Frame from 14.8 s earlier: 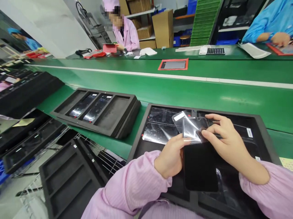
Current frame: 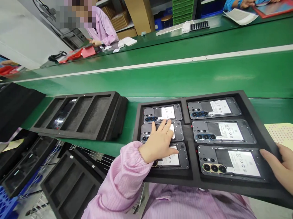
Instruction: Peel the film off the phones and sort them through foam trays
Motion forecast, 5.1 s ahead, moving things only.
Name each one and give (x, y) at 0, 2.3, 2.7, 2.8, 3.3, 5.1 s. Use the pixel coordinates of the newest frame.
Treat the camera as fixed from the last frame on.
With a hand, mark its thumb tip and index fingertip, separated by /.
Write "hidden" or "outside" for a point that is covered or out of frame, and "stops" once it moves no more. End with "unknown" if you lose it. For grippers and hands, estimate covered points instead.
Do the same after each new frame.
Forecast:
left hand: (176, 152)/(170, 138) (198, 143)/(191, 140) (192, 141)/(191, 141) (191, 138)/(189, 138) (168, 111)/(162, 106) unknown

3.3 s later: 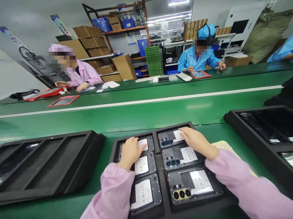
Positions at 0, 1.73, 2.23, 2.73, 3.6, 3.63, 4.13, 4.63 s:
batch of six dark phones: (161, 167) hidden hidden (183, 166) (192, 178) (193, 179) (195, 176) (204, 190)

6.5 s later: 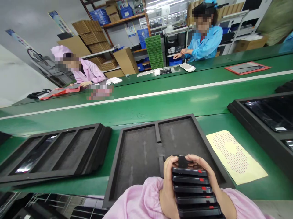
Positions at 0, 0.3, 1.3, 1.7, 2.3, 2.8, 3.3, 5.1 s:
batch of six dark phones: (193, 189) (189, 164) (179, 160) (177, 158) (178, 159) (178, 159) (180, 153) (191, 184)
right hand: outside/(190, 158) (185, 172)/(182, 149) (176, 135)/(174, 132) (177, 133)/(175, 132) (177, 135)/(178, 128) (183, 147)/(180, 133) (183, 179)/(172, 187) outside/(200, 163)

